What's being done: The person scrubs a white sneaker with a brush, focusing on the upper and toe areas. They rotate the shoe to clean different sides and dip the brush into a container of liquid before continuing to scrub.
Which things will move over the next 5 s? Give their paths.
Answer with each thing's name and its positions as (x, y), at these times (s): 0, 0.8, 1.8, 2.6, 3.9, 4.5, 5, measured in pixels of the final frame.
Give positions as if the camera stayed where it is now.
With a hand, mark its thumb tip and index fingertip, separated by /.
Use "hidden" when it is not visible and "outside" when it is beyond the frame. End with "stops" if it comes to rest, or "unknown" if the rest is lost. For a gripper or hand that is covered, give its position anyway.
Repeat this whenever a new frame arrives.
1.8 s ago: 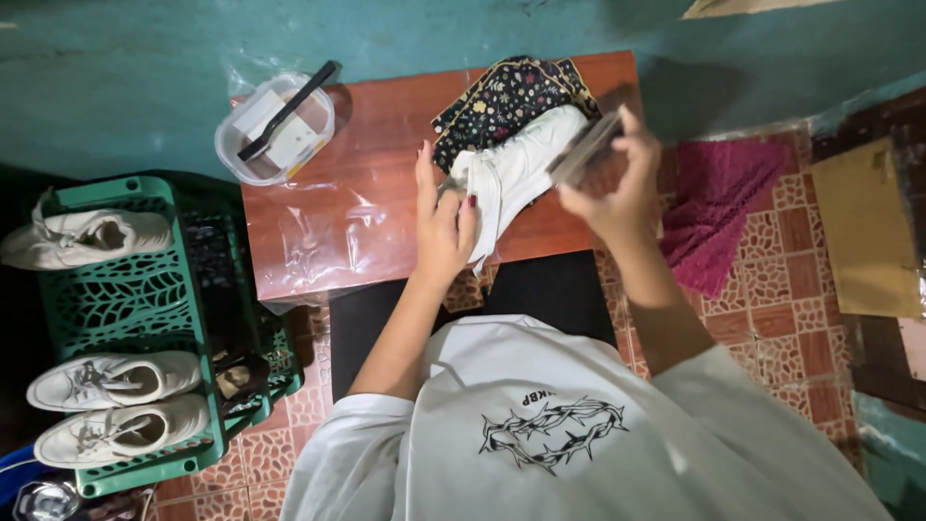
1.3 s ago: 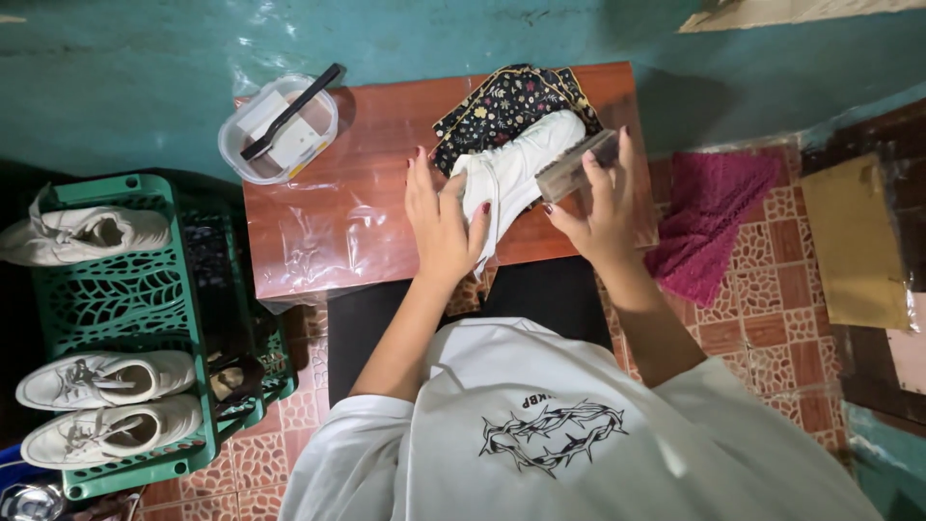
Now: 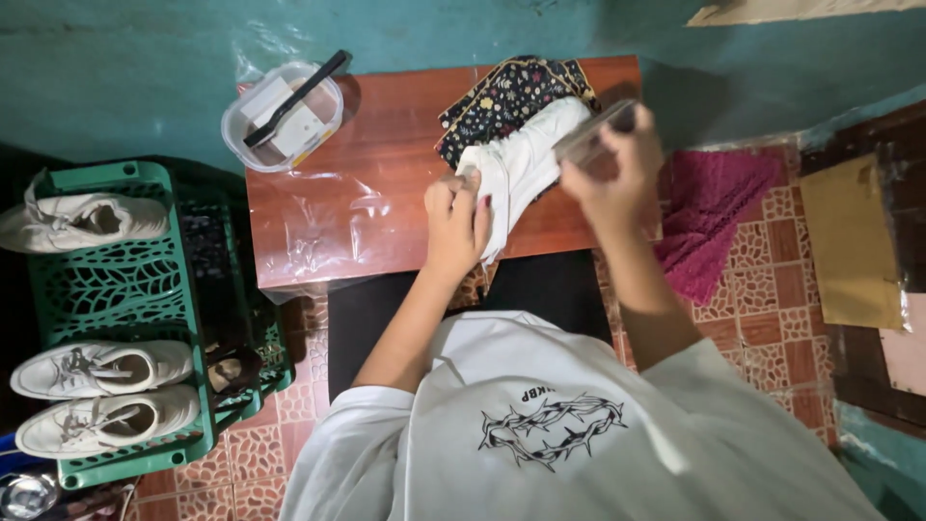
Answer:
wooden scrub brush: (595, 135) (586, 149) (529, 186) (558, 169) (539, 178) (552, 180) (575, 166)
left hand: (487, 199)/(478, 174) (485, 197)/(466, 157) (480, 194)/(478, 158) (483, 202)/(482, 167) stops
right hand: (567, 152)/(599, 130) (556, 171)/(594, 140) (503, 224)/(523, 190) (525, 192)/(552, 172) (505, 205)/(528, 182) (525, 215)/(564, 181) (541, 199)/(606, 153)

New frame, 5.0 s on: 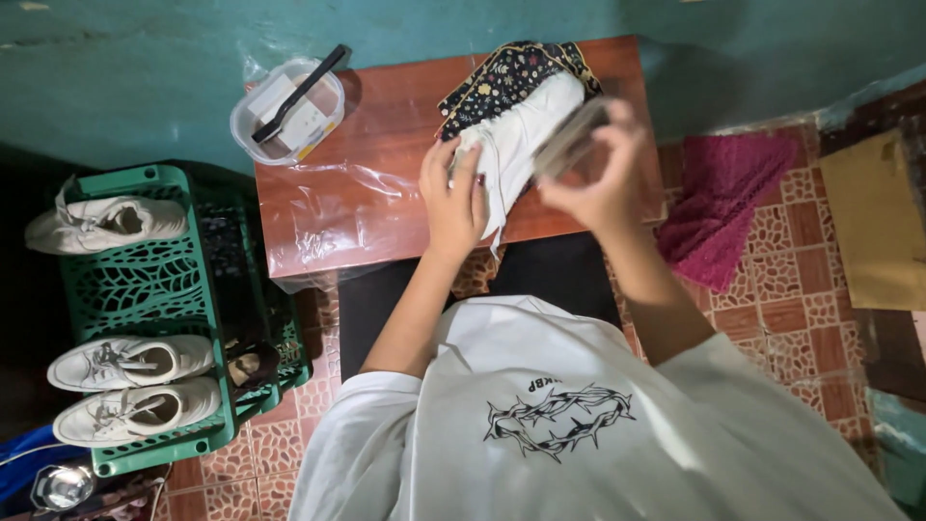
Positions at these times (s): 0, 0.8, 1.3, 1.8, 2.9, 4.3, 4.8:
white sneaker: (517, 140) (504, 138) (498, 138) (495, 146) (513, 146) (511, 134) (515, 131)
wooden scrub brush: (572, 140) (534, 153) (534, 146) (535, 147) (513, 188) (514, 174) (491, 191)
left hand: (475, 178)/(478, 146) (484, 232)/(491, 221) (472, 223)/(490, 225) (431, 181)/(421, 152) (465, 167)/(472, 168) (472, 157)/(467, 163) (476, 155)/(474, 158)
right hand: (540, 176)/(601, 124) (515, 175)/(545, 131) (510, 174)/(528, 135) (511, 176)/(526, 138) (495, 224)/(527, 155) (492, 207)/(533, 145) (476, 229)/(506, 174)

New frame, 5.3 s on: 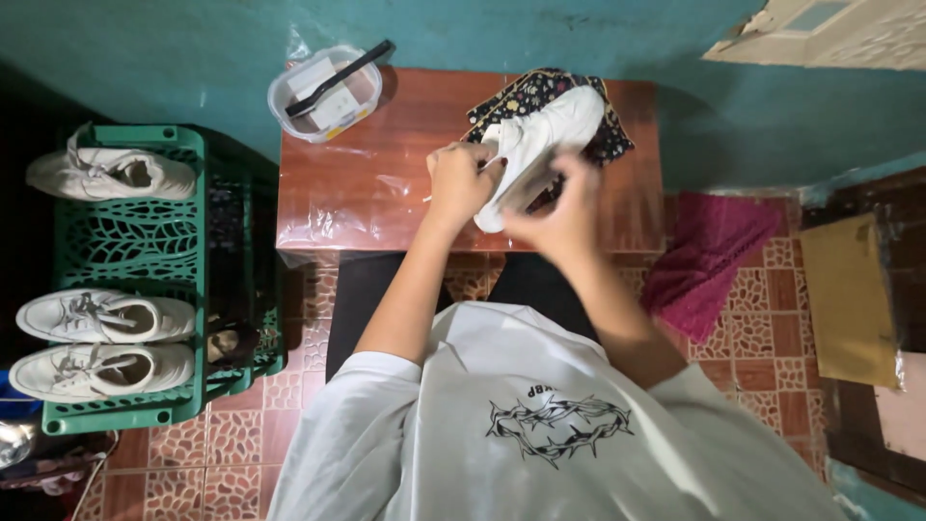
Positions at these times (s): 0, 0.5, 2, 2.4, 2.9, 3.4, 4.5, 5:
wooden scrub brush: (535, 184) (560, 185) (543, 181) (497, 222) (528, 190) (537, 196) (557, 205) (620, 173)
left hand: (500, 166)/(496, 170) (497, 164)/(495, 164) (494, 160)/(493, 160) (488, 161)/(489, 163) (486, 161)/(487, 161) (488, 163)/(489, 163) (500, 183)/(505, 174) (540, 184)/(532, 167)
right hand: (503, 217)/(557, 161) (536, 213)/(598, 173) (517, 208)/(571, 154) (482, 251)/(507, 192) (507, 222)/(550, 164) (511, 231)/(562, 175) (533, 230)/(593, 178) (578, 205)/(666, 167)

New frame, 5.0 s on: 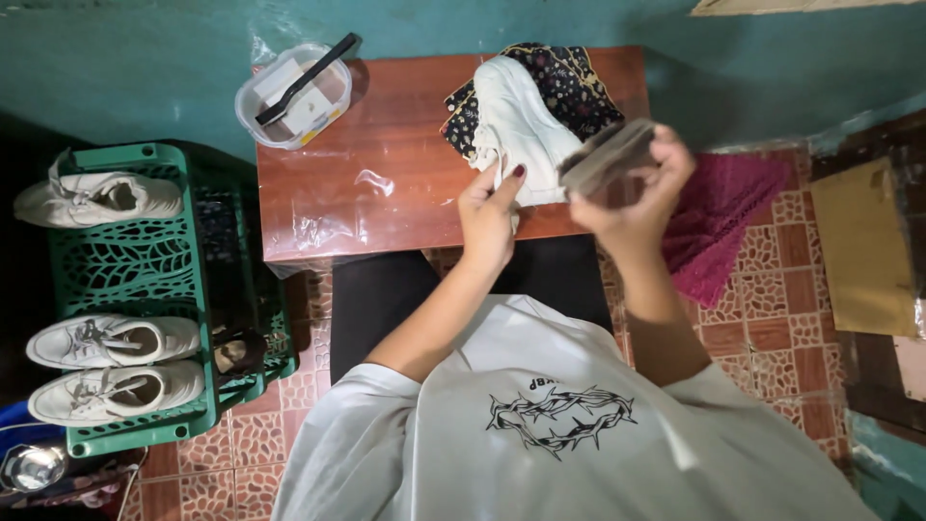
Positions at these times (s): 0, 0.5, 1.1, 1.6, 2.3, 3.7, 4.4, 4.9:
white sneaker: (518, 133) (517, 136) (502, 118) (466, 116) (499, 85) (506, 153) (509, 154) (514, 151)
wooden scrub brush: (606, 156) (609, 153) (591, 126) (547, 144) (621, 99) (575, 123) (603, 106) (609, 99)
left hand: (524, 173)/(515, 156) (514, 154)/(504, 134) (460, 125)/(462, 109) (466, 147)/(464, 147) (453, 114)/(464, 95) (481, 212)/(445, 146) (482, 217)/(451, 159) (489, 223)/(456, 163)
right hand: (565, 193)/(654, 146) (553, 206)/(669, 136) (529, 174)/(655, 112) (513, 182)/(598, 117) (601, 124)/(676, 94) (541, 151)/(623, 94) (569, 131)/(646, 96) (593, 113)/(652, 73)

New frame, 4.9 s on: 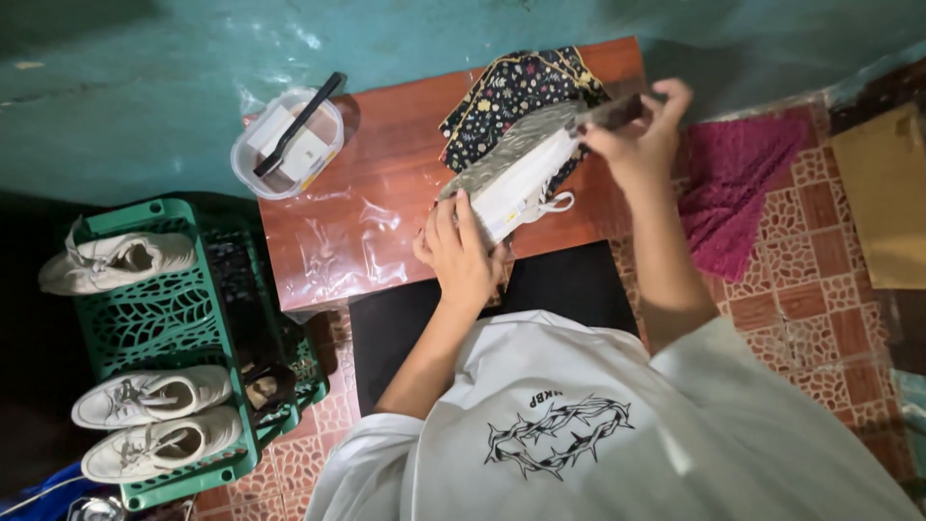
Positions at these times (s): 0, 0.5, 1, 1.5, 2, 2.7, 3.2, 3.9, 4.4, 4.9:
white sneaker: (518, 175) (518, 176) (513, 175) (513, 172) (508, 163) (506, 164) (506, 163) (502, 162) (501, 168) (504, 172)
wooden scrub brush: (611, 116) (612, 117) (577, 130) (582, 127) (586, 120) (590, 114) (568, 117) (500, 173) (496, 154) (553, 109)
left hand: (501, 248)/(461, 196) (500, 246)/(457, 195) (497, 236)/(445, 192) (481, 238)/(443, 189) (482, 240)/(426, 184) (488, 236)/(428, 187) (489, 232)/(427, 184) (484, 240)/(427, 186) (489, 232)/(428, 186) (487, 230)/(430, 188)
right hand: (596, 133)/(654, 85) (593, 137)/(652, 89) (552, 164)/(615, 106) (553, 163)/(624, 110) (559, 150)/(631, 103) (558, 138)/(631, 95) (535, 141)/(604, 92) (475, 202)/(506, 143) (486, 169)/(505, 113) (528, 126)/(581, 63)

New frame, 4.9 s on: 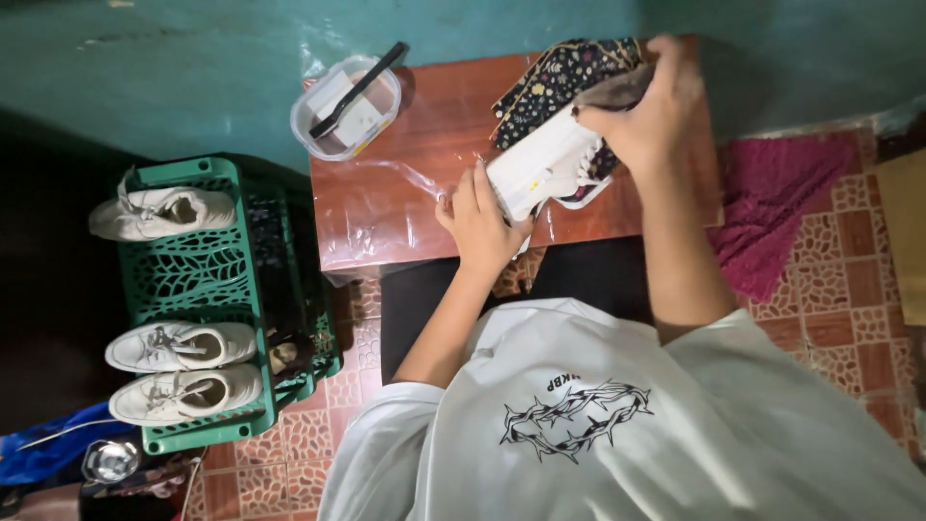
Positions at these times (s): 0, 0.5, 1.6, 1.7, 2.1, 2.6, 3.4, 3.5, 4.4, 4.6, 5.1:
wooden scrub brush: (613, 93) (648, 77) (666, 76) (644, 86) (660, 84) (663, 86) (662, 86) (638, 86) (656, 83) (606, 119) (593, 124)
right hand: (586, 109)/(650, 47) (615, 85)/(683, 41) (669, 70)/(699, 59) (617, 103)/(670, 62) (675, 61)/(690, 63) (643, 84)/(694, 62) (672, 66)/(693, 69) (618, 104)/(670, 59) (638, 72)/(688, 68) (571, 136)/(631, 84) (562, 142)/(617, 92)

